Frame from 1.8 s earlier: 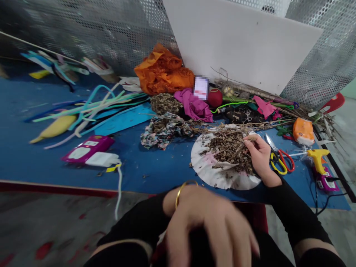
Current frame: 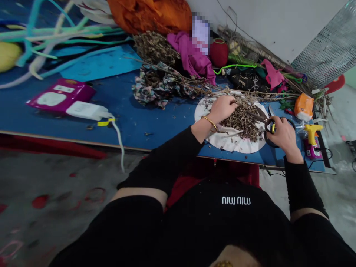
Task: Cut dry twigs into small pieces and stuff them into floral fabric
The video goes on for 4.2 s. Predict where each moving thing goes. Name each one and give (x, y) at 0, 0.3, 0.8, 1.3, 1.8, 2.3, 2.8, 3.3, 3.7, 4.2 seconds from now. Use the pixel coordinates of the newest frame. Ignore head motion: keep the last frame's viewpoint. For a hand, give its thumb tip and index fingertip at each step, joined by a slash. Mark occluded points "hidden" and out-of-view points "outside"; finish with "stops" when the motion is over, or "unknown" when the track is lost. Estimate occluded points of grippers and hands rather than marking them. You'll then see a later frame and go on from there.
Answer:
black metal scissors: (266, 122) (278, 118) (257, 114) (253, 116) (253, 116) (253, 116) (251, 117) stops
small bunch of dry twigs: (237, 104) (238, 105) (237, 104) (237, 108) (237, 109) (237, 108) (238, 109) stops
left hand: (235, 106)/(232, 110) (236, 107)/(231, 110) (233, 107)/(238, 105) (234, 111)/(238, 110) (234, 110)/(238, 112) (234, 110)/(238, 112) (235, 112)/(236, 116) stops
right hand: (268, 131)/(270, 119) (272, 124)/(270, 111) (252, 120)/(257, 111) (248, 122)/(252, 113) (248, 122)/(252, 114) (248, 123)/(252, 115) (247, 123)/(252, 115) (254, 123)/(251, 121) stops

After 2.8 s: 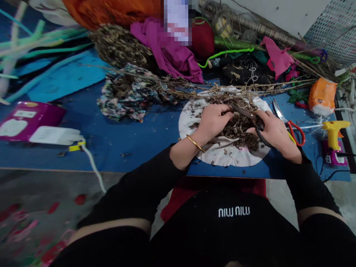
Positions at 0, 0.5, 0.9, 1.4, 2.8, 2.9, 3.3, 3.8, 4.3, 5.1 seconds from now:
right hand: (246, 127)/(253, 115) (255, 126)/(253, 122) (257, 126)/(254, 118) (254, 126)/(252, 121) (254, 126)/(252, 123) (254, 126)/(252, 122) (253, 126)/(252, 118) (256, 127)/(253, 120) (254, 126)/(253, 122) (252, 127)/(252, 118)

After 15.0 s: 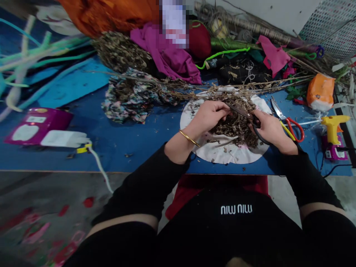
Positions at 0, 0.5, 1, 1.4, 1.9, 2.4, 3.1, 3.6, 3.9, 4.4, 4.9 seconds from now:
right hand: (251, 124)/(250, 118) (252, 125)/(251, 122) (251, 124)/(250, 115) (250, 125)/(249, 119) (250, 124)/(249, 119) (247, 125)/(249, 116) (252, 125)/(250, 123) (250, 124)/(250, 121) (245, 123)/(250, 114) (241, 126)/(248, 115) (250, 126)/(249, 120)

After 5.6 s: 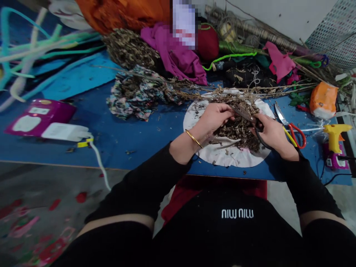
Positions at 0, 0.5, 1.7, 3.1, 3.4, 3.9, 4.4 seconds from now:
right hand: (251, 128)/(252, 118) (252, 129)/(252, 122) (254, 130)/(252, 126) (254, 130)/(251, 126) (255, 125)/(255, 118) (252, 128)/(251, 122) (254, 129)/(253, 125)

